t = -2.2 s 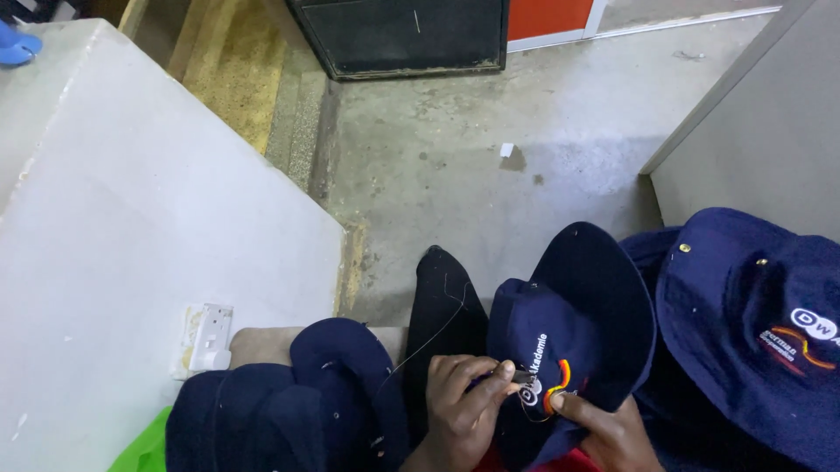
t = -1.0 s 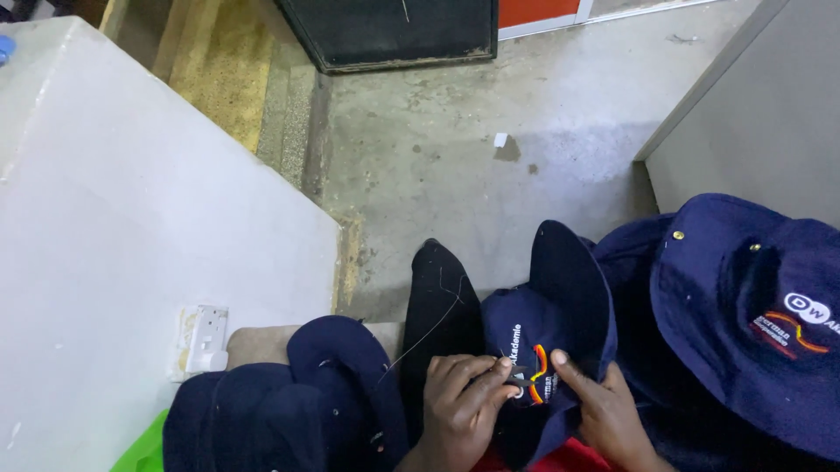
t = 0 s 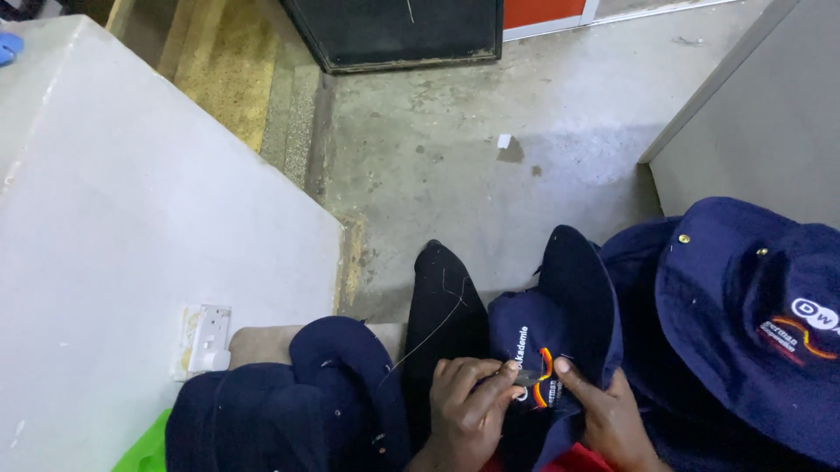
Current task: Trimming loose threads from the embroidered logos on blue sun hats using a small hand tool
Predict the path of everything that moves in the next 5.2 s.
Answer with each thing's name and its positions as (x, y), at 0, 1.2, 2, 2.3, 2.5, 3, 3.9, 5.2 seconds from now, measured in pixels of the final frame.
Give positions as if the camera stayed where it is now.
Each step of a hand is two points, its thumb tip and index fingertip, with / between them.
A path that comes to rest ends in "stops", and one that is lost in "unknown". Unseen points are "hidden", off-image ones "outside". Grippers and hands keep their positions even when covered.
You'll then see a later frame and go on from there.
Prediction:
right hand: (563, 363)/(554, 347) (551, 374)/(544, 349) (546, 386)/(542, 364) (547, 387)/(544, 361) (553, 378)/(547, 347) (563, 367)/(551, 342) (562, 387)/(552, 350) (561, 368)/(545, 348)

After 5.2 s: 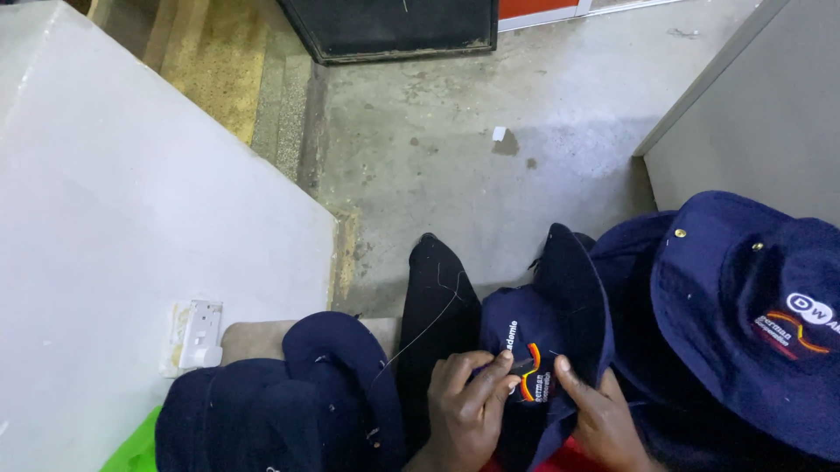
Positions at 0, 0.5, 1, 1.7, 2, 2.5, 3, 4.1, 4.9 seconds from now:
purple thread snips: (512, 368) (511, 373) (504, 366) (504, 374) (502, 377) (500, 378) (505, 388) (505, 387) (510, 373)
left hand: (515, 379)/(510, 355) (510, 385)/(512, 360) (509, 377)/(502, 353) (508, 380)/(501, 361) (502, 389)/(503, 367) (505, 395)/(504, 367) (506, 401)/(510, 376) (505, 398)/(512, 384) (510, 378)/(511, 367)
right hand: (560, 366)/(544, 345) (559, 363)/(543, 342) (557, 368)/(548, 337) (555, 371)/(541, 343) (560, 375)/(541, 345) (560, 375)/(543, 349) (556, 370)/(538, 347) (541, 369)/(528, 355) (542, 370)/(534, 367)

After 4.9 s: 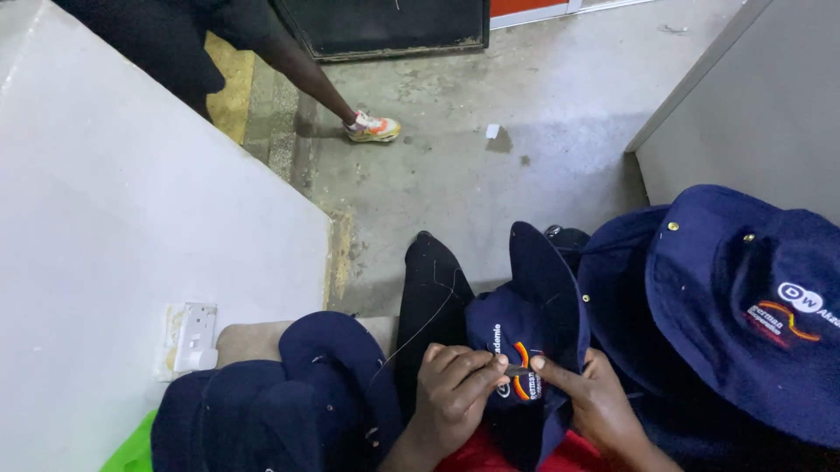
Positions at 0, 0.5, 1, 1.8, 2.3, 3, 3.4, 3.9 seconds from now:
navy sun hat with embroidered logo: (529, 344) (535, 341) (536, 338) (529, 339) (530, 334) (530, 330) (523, 348) (550, 326)
purple thread snips: (504, 370) (500, 376) (501, 370) (509, 379) (503, 378) (506, 378) (485, 364) (512, 395)
left hand: (505, 375)/(505, 363) (505, 383)/(499, 363) (500, 383)/(498, 357) (522, 386)/(514, 367) (511, 387)/(507, 365) (509, 383)/(506, 367) (497, 374)/(486, 344) (520, 403)/(510, 368)
right hand: (536, 366)/(528, 363) (551, 357)/(535, 347) (556, 362)/(548, 368) (554, 360)/(541, 368) (559, 369)/(551, 353) (561, 356)/(545, 341) (543, 404)/(533, 365) (558, 378)/(549, 339)

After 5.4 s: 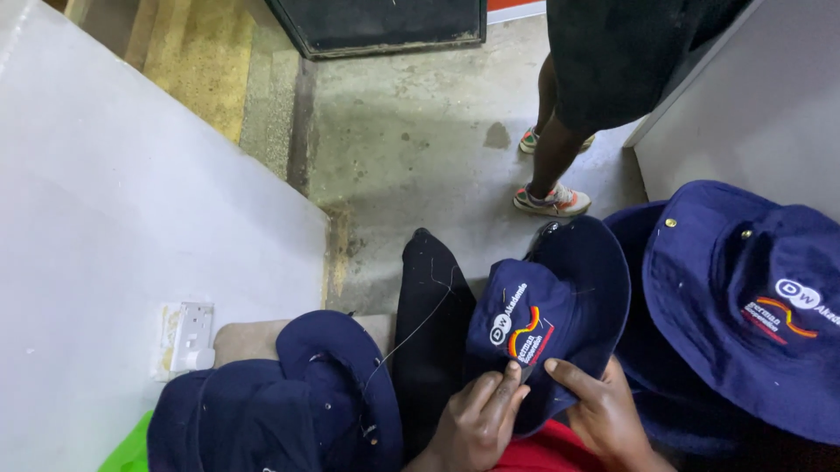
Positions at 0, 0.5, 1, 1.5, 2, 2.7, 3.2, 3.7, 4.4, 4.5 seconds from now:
navy sun hat with embroidered logo: (547, 323) (554, 324) (552, 327) (542, 323) (541, 316) (535, 325) (536, 323) (535, 334) (537, 324) (533, 344)
purple thread snips: (517, 380) (505, 378) (507, 380) (511, 384) (517, 380) (506, 382) (511, 378) (443, 359) hidden hidden
left hand: (522, 394)/(516, 368) (511, 391)/(498, 360) (511, 389)/(503, 361) (518, 387)/(502, 355) (525, 386)/(506, 359) (513, 379)/(499, 357) (514, 377)/(500, 357) (473, 364)/(459, 338) (505, 359)/(519, 336) (450, 325)/(452, 287)
right hand: (554, 373)/(547, 354) (558, 371)/(554, 343) (553, 375)/(551, 344) (541, 383)/(536, 347) (540, 383)/(534, 361) (540, 378)/(536, 349) (540, 378)/(537, 354) (547, 378)/(541, 346) (565, 353)/(528, 345) (567, 345)/(539, 334)

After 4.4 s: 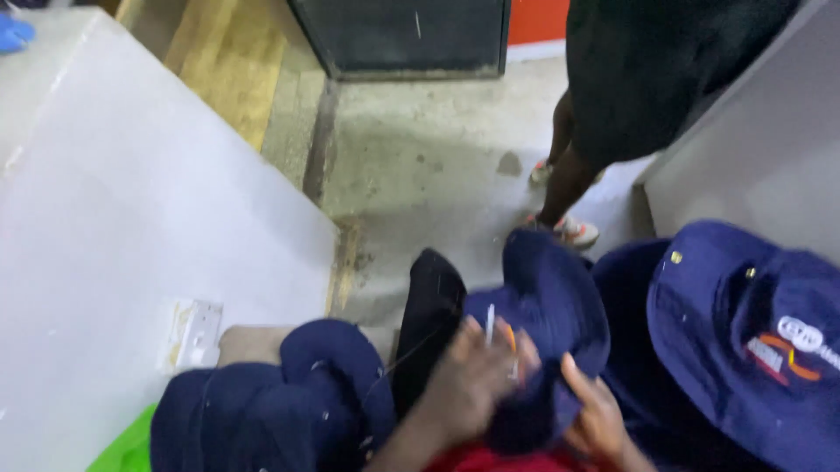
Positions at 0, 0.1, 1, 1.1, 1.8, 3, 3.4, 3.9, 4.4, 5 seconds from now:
navy sun hat with embroidered logo: (542, 341) (539, 362) (570, 354) (605, 336) (633, 319) (597, 323) (588, 339) (576, 339) (594, 339) (593, 336)
purple thread snips: hidden hidden (426, 366) (434, 371) (465, 443) stops
green lighter: hidden hidden hidden hidden (512, 398) hidden (458, 361) (469, 348) (508, 391) (515, 386)
left hand: (507, 376)/(520, 352) (454, 343)/(454, 306) (438, 353)/(434, 336) (449, 375)/(435, 361) (454, 454)/(461, 439) (487, 355)/(492, 349) (453, 342)/(462, 335) (459, 346)/(471, 335) (505, 370)/(511, 409) (507, 373)/(517, 406)
right hand: (571, 370)/(534, 362) (573, 362)/(545, 352) (619, 381)/(616, 394) (651, 385)/(643, 397) (670, 385)/(650, 393) (621, 388)/(614, 400) (613, 399)/(578, 376) (597, 398)/(576, 375) (567, 409)/(558, 371) (571, 412)/(583, 363)

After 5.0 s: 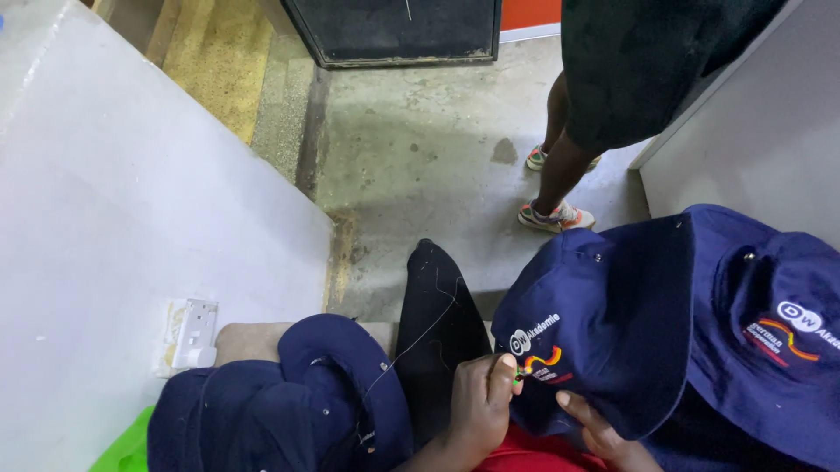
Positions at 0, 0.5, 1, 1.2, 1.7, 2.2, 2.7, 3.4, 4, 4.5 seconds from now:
navy sun hat with embroidered logo: (593, 328) (587, 329) (587, 330) (588, 328) (578, 328) (577, 323) (766, 318) (699, 302) (515, 294) (533, 275)
green lighter: (517, 374) (525, 371) (526, 372) (529, 376) (537, 376) (488, 351) (456, 331) (358, 348) (327, 430) hidden
left hand: (510, 361)/(518, 394) (513, 361)/(517, 386) (515, 358)/(519, 387) (519, 368)/(516, 393) (528, 371)/(528, 383) (514, 355)/(503, 343) (465, 339)/(462, 329) (367, 358)/(359, 345) (517, 374)/(510, 347) (544, 342)/(547, 312)
right hand: (566, 401)/(581, 354) (554, 400)/(552, 374) (556, 403)/(559, 381) (559, 403)/(557, 379) (557, 404)/(562, 368) (571, 394)/(572, 355) (768, 378)/(778, 333) (759, 342)/(718, 344) (531, 332)/(527, 313) (537, 353)/(534, 286)

